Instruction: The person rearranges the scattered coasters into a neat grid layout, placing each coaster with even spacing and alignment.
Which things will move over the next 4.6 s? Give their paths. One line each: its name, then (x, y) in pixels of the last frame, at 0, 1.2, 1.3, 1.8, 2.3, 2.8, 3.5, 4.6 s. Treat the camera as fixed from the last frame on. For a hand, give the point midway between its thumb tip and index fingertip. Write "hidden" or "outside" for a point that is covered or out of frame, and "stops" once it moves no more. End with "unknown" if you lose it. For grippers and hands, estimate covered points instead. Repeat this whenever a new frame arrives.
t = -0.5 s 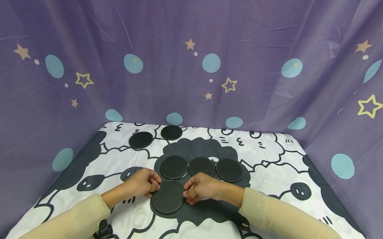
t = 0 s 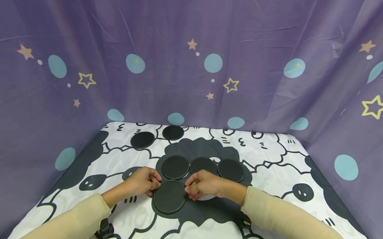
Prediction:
round black coaster: (173, 133) (173, 133) (173, 133) (173, 133) (172, 133) (173, 133) (178, 131) (187, 140)
left hand: (156, 185) (155, 149) (155, 146) (156, 134) (157, 131) (160, 130) (164, 128) (173, 135)
right hand: (181, 190) (177, 146) (177, 143) (180, 133) (179, 132) (178, 130) (184, 130) (194, 140)

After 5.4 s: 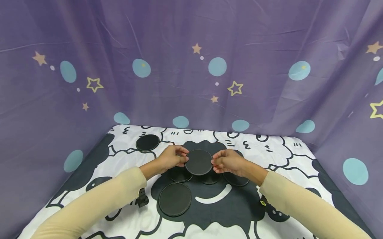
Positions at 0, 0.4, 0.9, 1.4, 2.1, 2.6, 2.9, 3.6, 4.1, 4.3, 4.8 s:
round black coaster: (199, 163) (204, 176) (207, 192) (209, 200) (209, 201) (209, 201) (206, 203) stops
left hand: (185, 156) (188, 169) (191, 184) (194, 191) (193, 193) (193, 192) (188, 188) (162, 164) (141, 152) (138, 149) (131, 143)
right hand: (208, 161) (214, 175) (218, 191) (219, 198) (219, 198) (219, 198) (220, 194) (202, 173) (181, 159) (176, 155) (161, 144)

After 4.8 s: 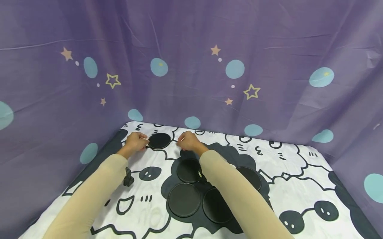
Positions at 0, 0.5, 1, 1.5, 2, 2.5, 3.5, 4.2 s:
round black coaster: (159, 141) (159, 141) (159, 140) (160, 140) (167, 138) (179, 146) (204, 162) (225, 180)
left hand: (143, 140) (144, 137) (146, 137) (147, 136) (154, 134) (165, 141) (189, 155) (208, 172)
right hand: (173, 143) (169, 139) (164, 138) (166, 140) (174, 139) (185, 145) (213, 160) (234, 178)

